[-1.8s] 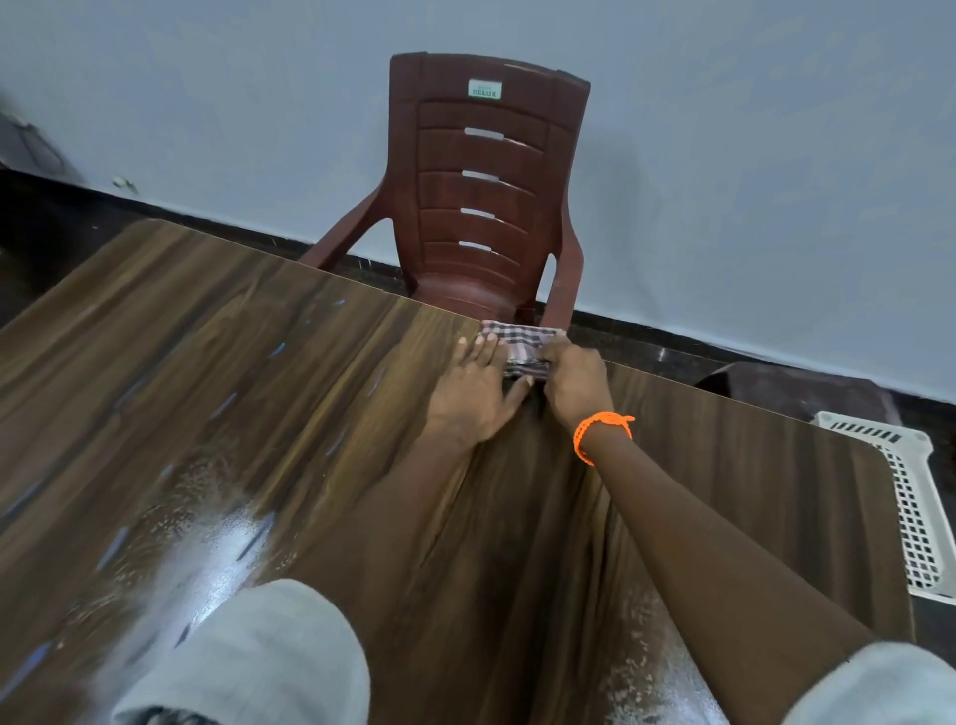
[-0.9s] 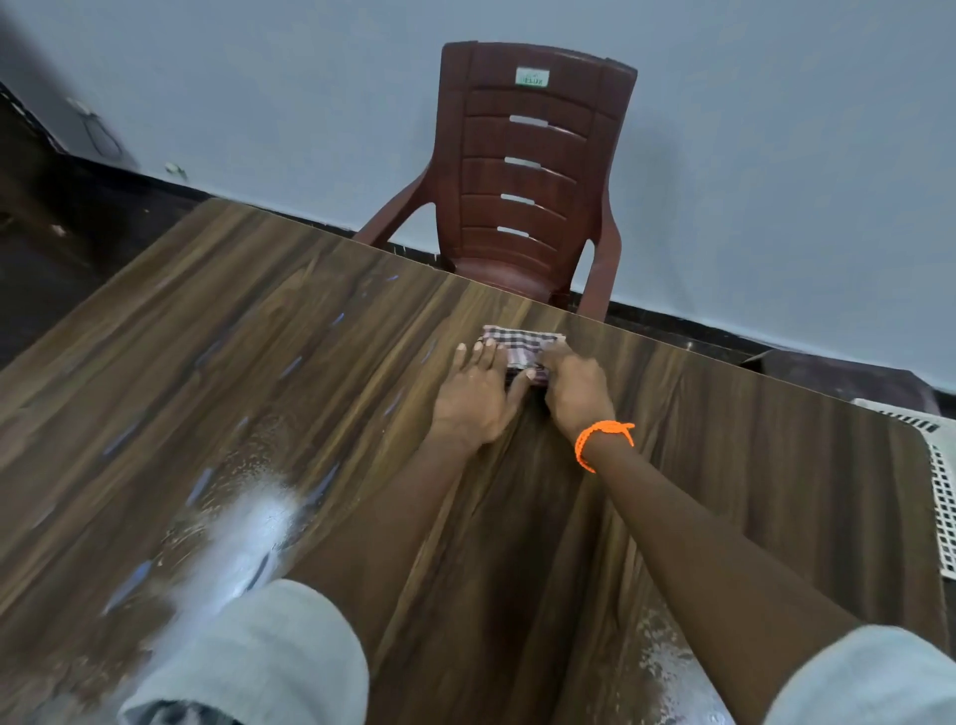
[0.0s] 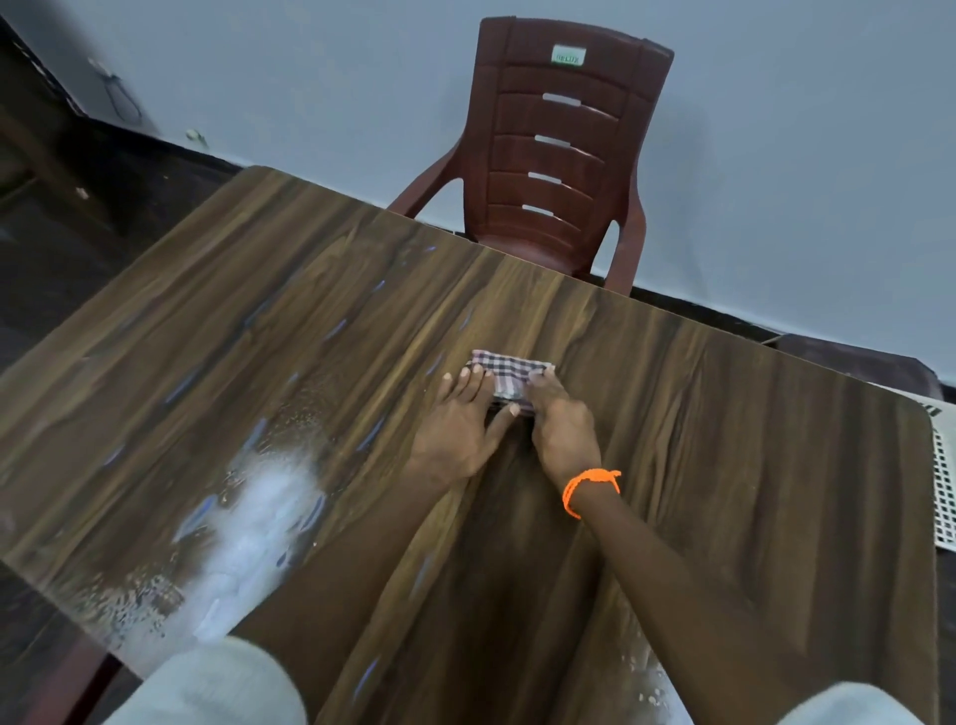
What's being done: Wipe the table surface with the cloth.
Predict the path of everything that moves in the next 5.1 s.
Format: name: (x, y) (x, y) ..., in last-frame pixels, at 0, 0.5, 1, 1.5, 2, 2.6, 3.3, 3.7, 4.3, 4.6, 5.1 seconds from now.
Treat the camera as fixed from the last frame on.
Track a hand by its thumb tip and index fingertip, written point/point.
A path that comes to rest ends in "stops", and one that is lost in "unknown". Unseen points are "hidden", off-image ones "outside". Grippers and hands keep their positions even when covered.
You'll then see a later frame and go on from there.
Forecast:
folded checkered cloth: (509, 381) (527, 398) (470, 483) (469, 451) (460, 541) (388, 571) (357, 582) (370, 686) (292, 723) outside (255, 699)
left hand: (508, 411)/(485, 375) (530, 428)/(502, 384) (482, 534)/(444, 479) (475, 493)/(439, 441) (478, 609)/(431, 540) (400, 639)/(354, 572) (368, 639)/(324, 580) outside/(343, 691) outside outside outside/(224, 677)
right hand: (546, 410)/(526, 384) (568, 432)/(551, 402) (521, 516)/(493, 488) (512, 485)/(486, 457) (519, 577)/(488, 547) (443, 611)/(413, 580) (405, 627)/(376, 590) (430, 720)/(402, 682) outside outside outside

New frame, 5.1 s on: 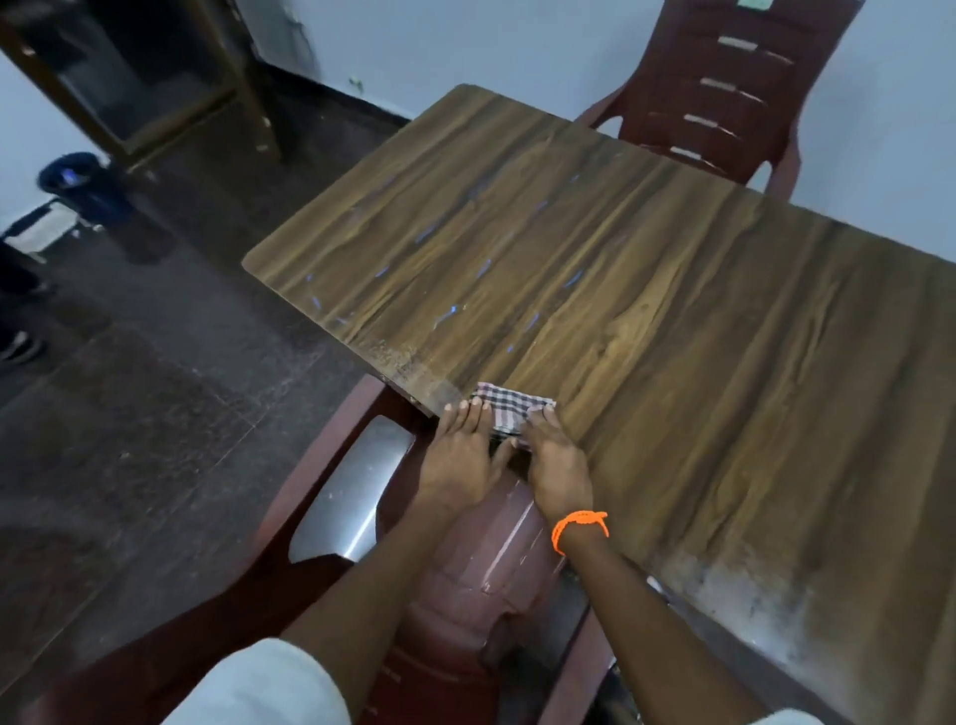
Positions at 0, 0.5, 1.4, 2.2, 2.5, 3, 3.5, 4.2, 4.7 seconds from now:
folded checkered cloth: (512, 413) (525, 413) (484, 368) (479, 356) (480, 374) (492, 321) (537, 309) (557, 297) (537, 299)
left hand: (512, 439)/(484, 403) (517, 434)/(501, 387) (463, 388)/(474, 348) (452, 378)/(476, 342) (453, 402)/(485, 368) (457, 345)/(490, 321) (507, 325)/(538, 304) (526, 314)/(555, 292) (502, 318)/(531, 298)
right hand: (532, 449)/(518, 433) (546, 458)/(541, 418) (490, 404)/(494, 378) (486, 385)/(494, 365) (481, 411)/(491, 386) (491, 355)/(494, 330) (537, 345)/(546, 324) (551, 326)/(563, 311) (535, 339)/(543, 311)

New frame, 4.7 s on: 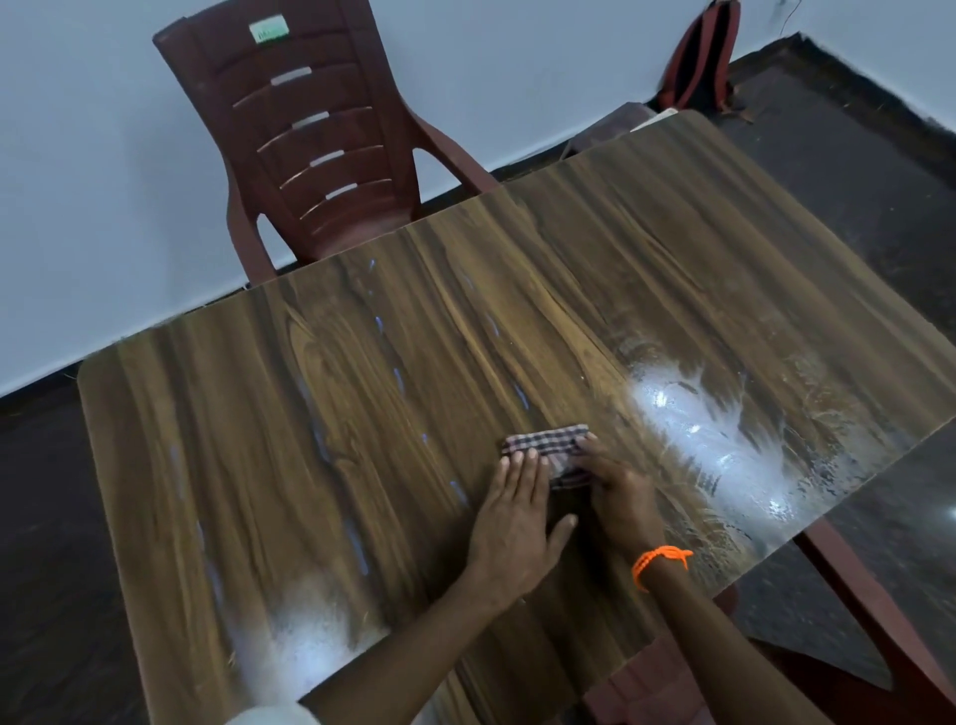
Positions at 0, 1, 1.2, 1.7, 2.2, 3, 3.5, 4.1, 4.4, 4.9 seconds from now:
folded checkered cloth: (550, 457) (521, 364) (490, 354) (511, 343) (473, 351) (462, 305) (420, 270) (417, 233) (370, 265) (406, 273)
left hand: (571, 514)/(538, 461) (534, 405)/(507, 364) (503, 391)/(476, 354) (521, 382)/(496, 342) (496, 394)/(468, 360) (480, 342)/(449, 310) (440, 299)/(409, 273) (429, 258)/(403, 229) (380, 294)/(355, 266) (417, 304)/(392, 273)
right hand: (600, 485)/(575, 460) (552, 383)/(537, 369) (512, 363)/(502, 352) (541, 364)/(526, 347) (506, 362)/(493, 349) (498, 316)/(479, 303) (453, 271)/(437, 268) (447, 235)/(433, 230) (401, 268)/(394, 271) (441, 278)/(429, 274)

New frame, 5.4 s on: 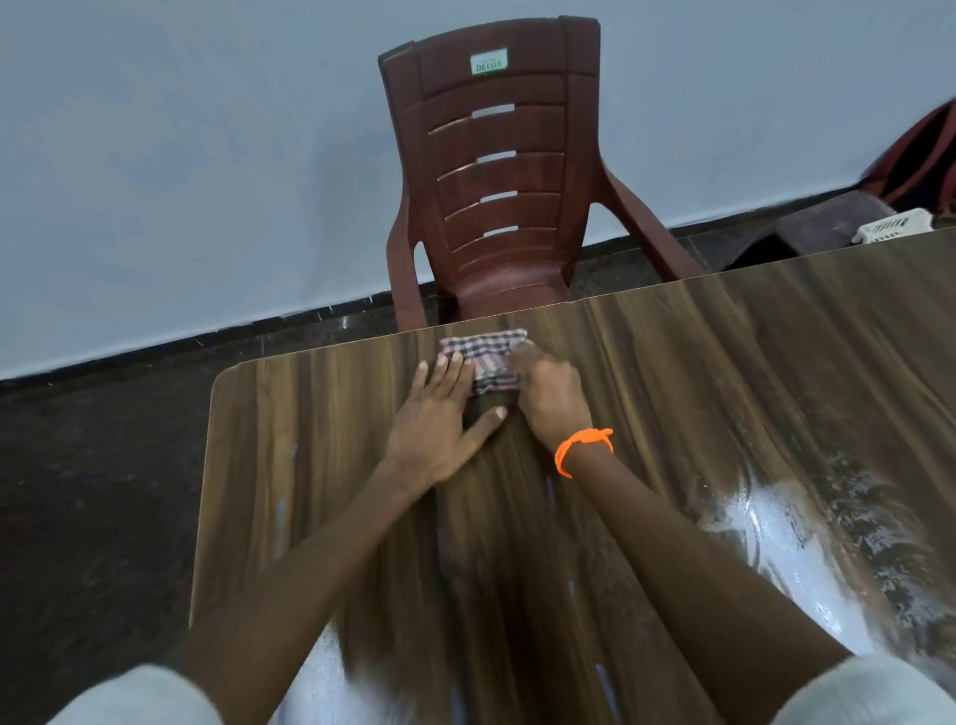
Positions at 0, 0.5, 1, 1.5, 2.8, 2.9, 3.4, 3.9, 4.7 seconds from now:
folded checkered cloth: (487, 362) (546, 379) (522, 486) (552, 462) (619, 686) (643, 659) outside outside outside
left hand: (499, 408)/(465, 362) (555, 413)/(524, 371) (539, 558)/(498, 490) (557, 509)/(523, 450) outside/(587, 682) outside/(606, 647) outside outside/(603, 700) outside
right hand: (528, 374)/(512, 370) (585, 394)/(569, 381) (572, 511)/(547, 487) (597, 499)/(571, 471) outside/(660, 699) (705, 708)/(679, 674) outside outside outside

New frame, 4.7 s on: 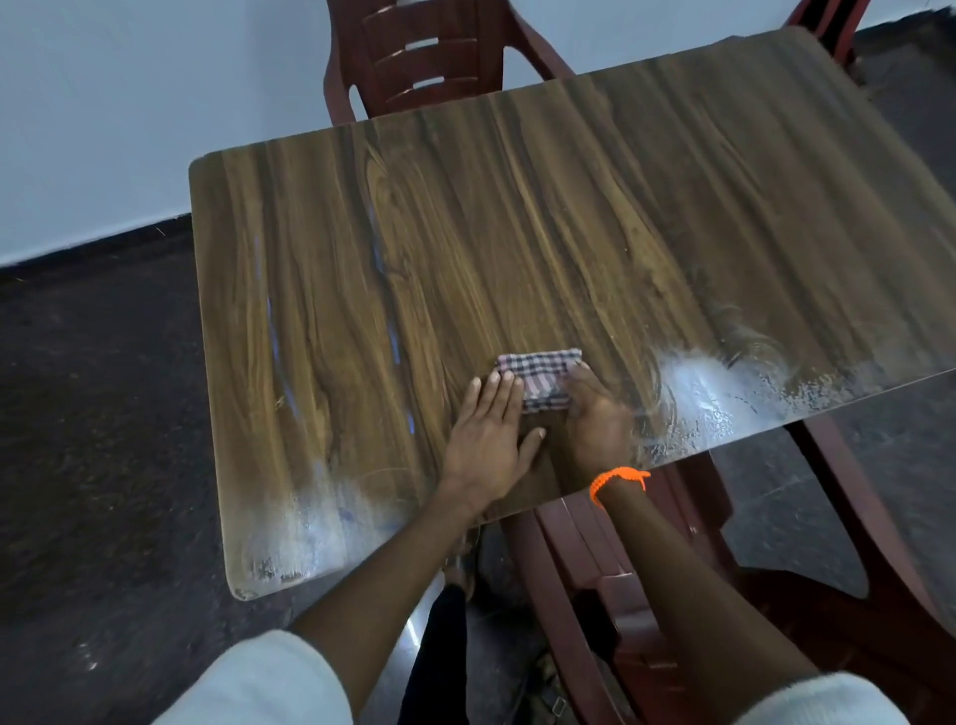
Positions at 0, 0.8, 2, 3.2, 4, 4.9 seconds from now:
folded checkered cloth: (539, 381) (529, 436) (451, 495) (409, 352) (410, 319) (382, 271)
left hand: (539, 427)/(514, 379) (535, 482)/(500, 436) (465, 547)/(427, 495) (418, 388)/(386, 363) (415, 349)/(389, 320) (385, 295)/(361, 276)
right hand: (577, 401)/(561, 382) (568, 457)/(546, 434) (505, 508)/(474, 486) (454, 365)/(426, 346) (444, 337)/(423, 310) (415, 285)/(398, 269)

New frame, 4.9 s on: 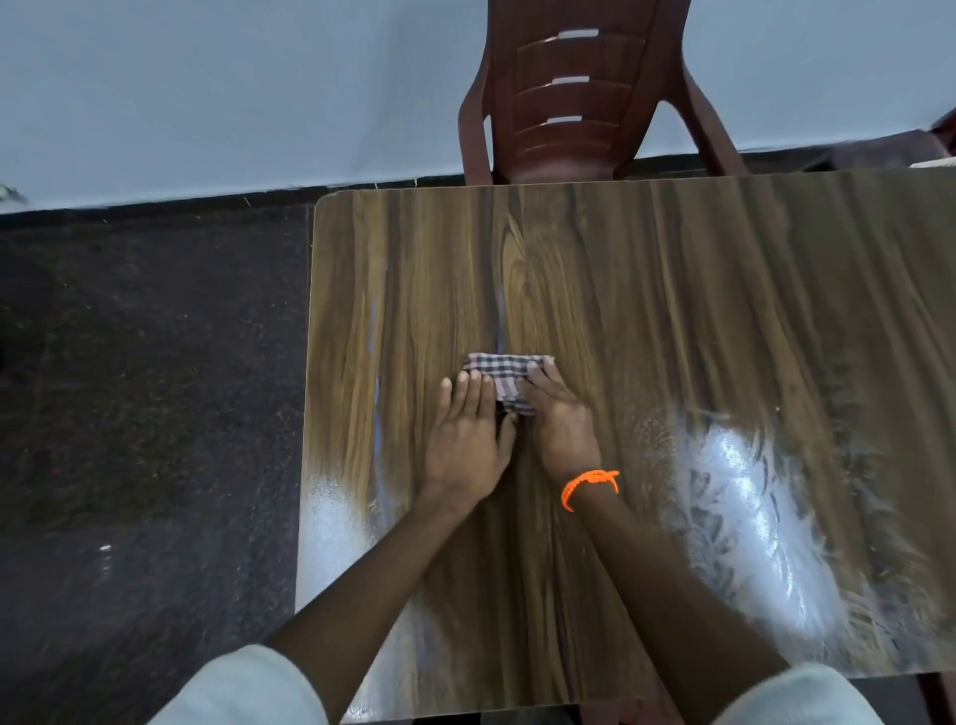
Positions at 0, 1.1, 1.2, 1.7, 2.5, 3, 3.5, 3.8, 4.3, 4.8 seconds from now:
folded checkered cloth: (506, 384) (497, 403) (520, 404) (492, 314) (496, 276) (548, 255) (515, 267) (549, 205) (454, 216) (498, 227)
left hand: (508, 417)/(481, 380) (507, 448)/(475, 407) (531, 445)/(497, 404) (492, 346)/(468, 313) (495, 306)/(470, 272) (549, 281)/(524, 246) (518, 292)/(495, 270) (545, 225)/(527, 196) (452, 240)/(429, 220) (502, 254)/(474, 222)
right hand: (540, 408)/(525, 385) (533, 431)/(519, 403) (559, 431)/(542, 404) (527, 343)/(509, 318) (520, 296)/(509, 276) (568, 280)/(557, 254) (545, 289)/(533, 268) (572, 219)/(564, 206) (488, 231)/(472, 233) (528, 243)/(513, 233)

